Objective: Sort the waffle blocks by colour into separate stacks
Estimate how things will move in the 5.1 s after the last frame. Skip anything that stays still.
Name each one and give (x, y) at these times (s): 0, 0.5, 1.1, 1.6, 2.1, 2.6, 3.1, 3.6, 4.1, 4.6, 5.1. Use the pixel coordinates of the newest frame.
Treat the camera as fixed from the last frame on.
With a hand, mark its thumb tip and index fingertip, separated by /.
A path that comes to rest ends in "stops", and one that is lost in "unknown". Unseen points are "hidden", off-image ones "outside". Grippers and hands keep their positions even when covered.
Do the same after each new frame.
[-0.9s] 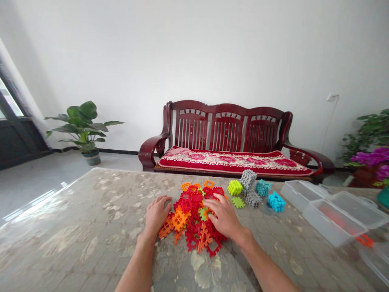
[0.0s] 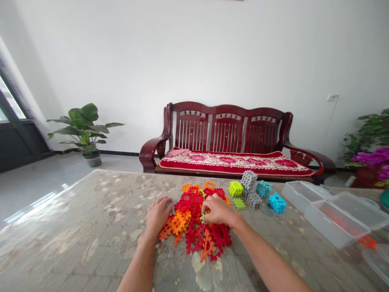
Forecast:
solid green waffle block: (204, 217) (227, 203) (232, 213) (233, 213) (241, 211) (240, 201) stops
left hand: (169, 205)/(171, 201) (169, 204)/(171, 201) (169, 204)/(171, 201) (169, 204)/(171, 201) (169, 204)/(171, 201) (169, 204)/(171, 201) (169, 204)/(171, 201) (183, 205)/(185, 197) (175, 211)/(180, 202) (169, 208)/(175, 202) (168, 208)/(175, 202)
right hand: (206, 219)/(204, 216) (229, 197)/(227, 196) (236, 222)/(230, 207) (238, 222)/(234, 208) (247, 222)/(243, 205) (241, 208)/(245, 197) (240, 208)/(243, 199) (228, 210)/(224, 204) (203, 227)/(200, 220) (189, 226)/(185, 219) (186, 220)/(182, 221)

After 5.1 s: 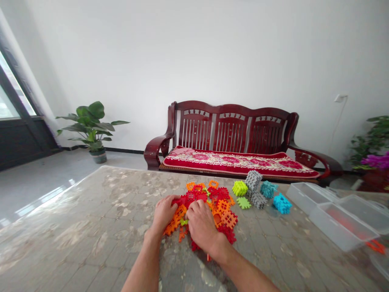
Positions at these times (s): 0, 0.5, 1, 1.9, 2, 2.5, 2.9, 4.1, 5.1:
lime yellow waffle frame block: (184, 221) (228, 207) (229, 209) (241, 185) stops
lime yellow waffle frame block: hidden hidden hidden hidden hidden hidden hidden (204, 202) (227, 201)
right hand: (191, 217)/(187, 218) (233, 202)/(228, 201) (231, 216)/(229, 203) (240, 187)/(245, 183) (241, 188)/(244, 183) (225, 197)/(221, 196) (204, 206)/(197, 201) (210, 204)/(207, 202) (234, 201)/(232, 197)

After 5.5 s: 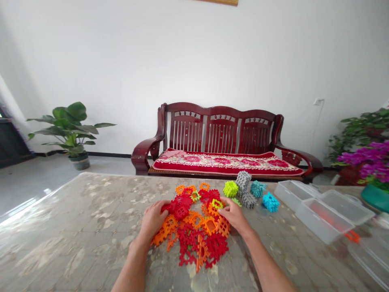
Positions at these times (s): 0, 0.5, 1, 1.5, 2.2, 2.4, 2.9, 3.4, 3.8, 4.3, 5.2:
lime yellow waffle frame block: (217, 204) (215, 205) (231, 187) stops
green waffle frame block: (195, 196) (195, 196) (195, 196) (195, 196) (194, 196) (194, 195) (215, 206) (217, 208) (216, 206) (216, 206) (234, 202)
right hand: (220, 210)/(219, 198) (218, 212)/(218, 198) (231, 193)/(236, 185) (234, 190)/(239, 183) (198, 199)/(195, 199) (197, 200)/(195, 199) (224, 214)/(217, 210) (216, 214)/(220, 201) (217, 212)/(221, 201) (216, 209)/(217, 206) (233, 206)/(233, 197)

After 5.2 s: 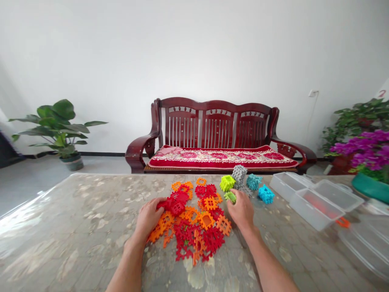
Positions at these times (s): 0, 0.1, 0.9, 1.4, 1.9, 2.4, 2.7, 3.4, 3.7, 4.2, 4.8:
lime yellow waffle frame block: hidden hidden hidden (203, 224) (203, 224) (203, 224) (203, 224) (203, 220) (203, 219) (203, 218) (212, 209)
right hand: (229, 200)/(229, 191) (223, 204)/(221, 199) (206, 214)/(199, 203) (232, 191)/(233, 186) (230, 183)/(232, 180) (216, 211)/(213, 208) (206, 220)/(200, 212) (204, 224)/(200, 217) (205, 223)/(196, 213) (209, 224)/(201, 215) (220, 208)/(215, 206)

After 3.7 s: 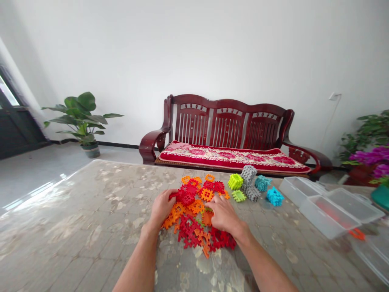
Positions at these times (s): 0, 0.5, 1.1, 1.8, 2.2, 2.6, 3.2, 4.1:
lime yellow waffle frame block: (211, 212) (211, 211) (220, 204) (225, 207) (236, 184) (237, 178) stops
right hand: (213, 216)/(204, 207) (216, 217)/(209, 209) (228, 204)/(223, 202) (226, 214)/(224, 198) (233, 191)/(238, 183) (236, 179)/(242, 174) (216, 208)/(211, 205) (206, 219)/(202, 221)

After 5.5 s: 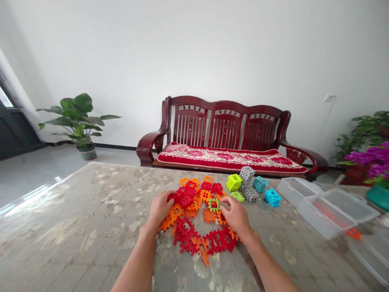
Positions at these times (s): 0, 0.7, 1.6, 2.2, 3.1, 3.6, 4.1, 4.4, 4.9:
green waffle frame block: (213, 205) (220, 198) (236, 193) (234, 194) (237, 196) stops
pile of red and orange waffle blocks: (197, 217) (197, 217) (197, 217) (197, 217) (202, 217) (201, 216) (199, 208) stops
left hand: (171, 200)/(176, 195) (171, 199)/(176, 194) (171, 199)/(176, 195) (171, 200)/(176, 194) (194, 201)/(200, 196) (194, 260)/(191, 210) (204, 219)/(202, 204) (169, 205)/(166, 196) (173, 206)/(174, 201)
right hand: (224, 208)/(221, 203) (223, 204)/(219, 190) (235, 198)/(239, 192) (234, 200)/(240, 193) (243, 208)/(237, 204) (239, 207)/(233, 205) (228, 211)/(222, 205) (228, 211)/(222, 204) (235, 206)/(226, 202)

